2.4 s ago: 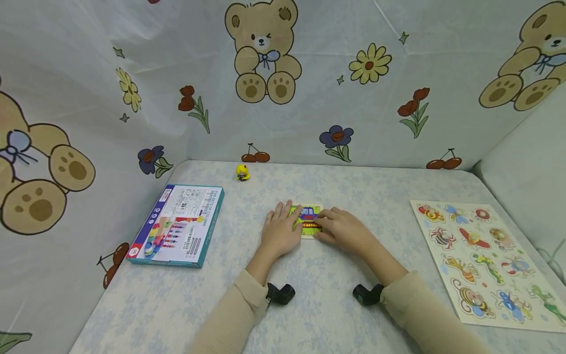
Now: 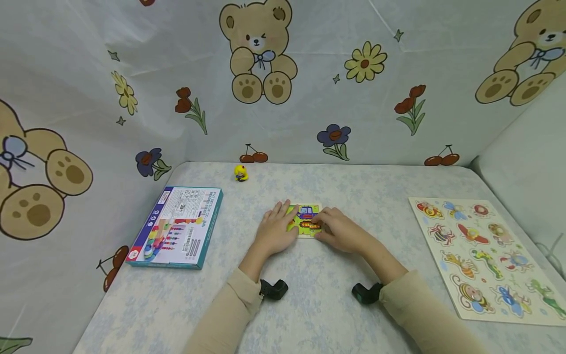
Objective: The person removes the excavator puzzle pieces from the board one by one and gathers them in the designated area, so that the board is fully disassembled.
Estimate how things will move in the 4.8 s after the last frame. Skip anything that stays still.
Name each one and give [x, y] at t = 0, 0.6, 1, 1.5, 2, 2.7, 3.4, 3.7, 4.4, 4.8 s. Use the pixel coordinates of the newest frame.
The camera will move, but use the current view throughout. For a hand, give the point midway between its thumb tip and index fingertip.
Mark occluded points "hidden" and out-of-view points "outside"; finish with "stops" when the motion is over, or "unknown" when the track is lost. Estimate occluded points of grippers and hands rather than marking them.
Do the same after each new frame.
green puzzle piece with orange track: [315, 229] [318, 227] [346, 227] [378, 232] [383, 233] stops
right hand: [317, 230] [321, 225] [349, 224] [382, 230] [386, 231] [386, 231] [346, 218] [326, 217] [319, 218] [319, 218]

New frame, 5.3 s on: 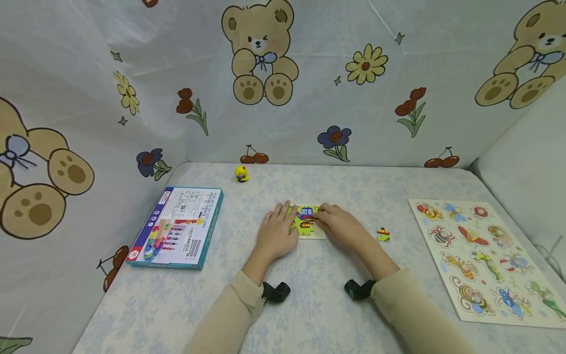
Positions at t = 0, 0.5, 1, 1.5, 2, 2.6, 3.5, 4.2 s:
purple and red puzzle piece: [314, 219] [315, 218] [315, 218] [314, 219] [314, 218] [316, 218] [325, 216] [378, 212]
right hand: [317, 221] [318, 219] [318, 220] [317, 220] [318, 220] [319, 222] [333, 216] [384, 210]

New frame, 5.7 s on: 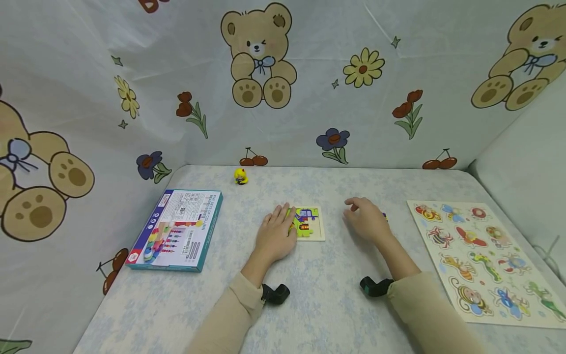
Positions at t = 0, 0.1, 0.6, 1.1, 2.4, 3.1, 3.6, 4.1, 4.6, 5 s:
green corner puzzle piece with blue window: [314, 212] [314, 212] [314, 213] [314, 212] [314, 213] [318, 209] [363, 196] [378, 195] stops
right hand: [349, 208] [340, 210] [315, 214] [315, 215] [316, 216] [322, 210] [366, 195] [383, 195] [384, 198] [365, 192]

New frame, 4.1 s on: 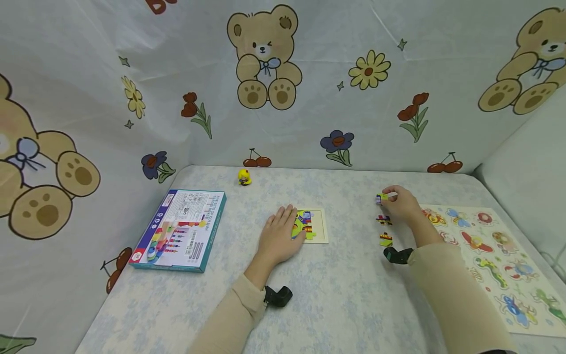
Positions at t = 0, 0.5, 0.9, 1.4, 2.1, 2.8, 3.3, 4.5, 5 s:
green puzzle piece with purple cab: [305, 214] [305, 214] [305, 214] [305, 214] [305, 214] [306, 213] [307, 210] [360, 198] [359, 199]
right hand: [387, 198] [388, 200] [369, 195] [325, 206] [314, 217] [312, 214] [310, 210] [367, 197] [367, 200]

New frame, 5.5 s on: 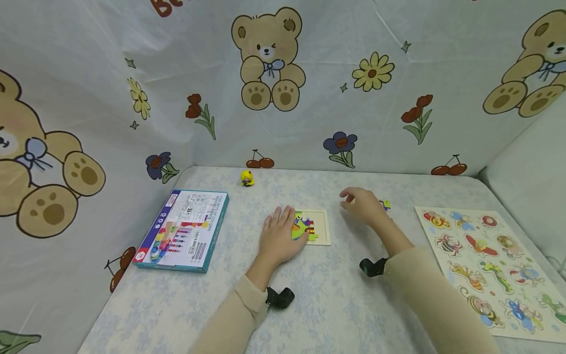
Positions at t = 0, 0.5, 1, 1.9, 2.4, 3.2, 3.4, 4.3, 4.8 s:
purple, red and green puzzle piece: [309, 225] [309, 225] [310, 225] [311, 222] [311, 219] [353, 215] [365, 216] [365, 218] [370, 218]
right hand: [345, 201] [316, 221] [311, 224] [312, 221] [313, 217] [357, 213] [369, 213] [365, 215] [334, 221]

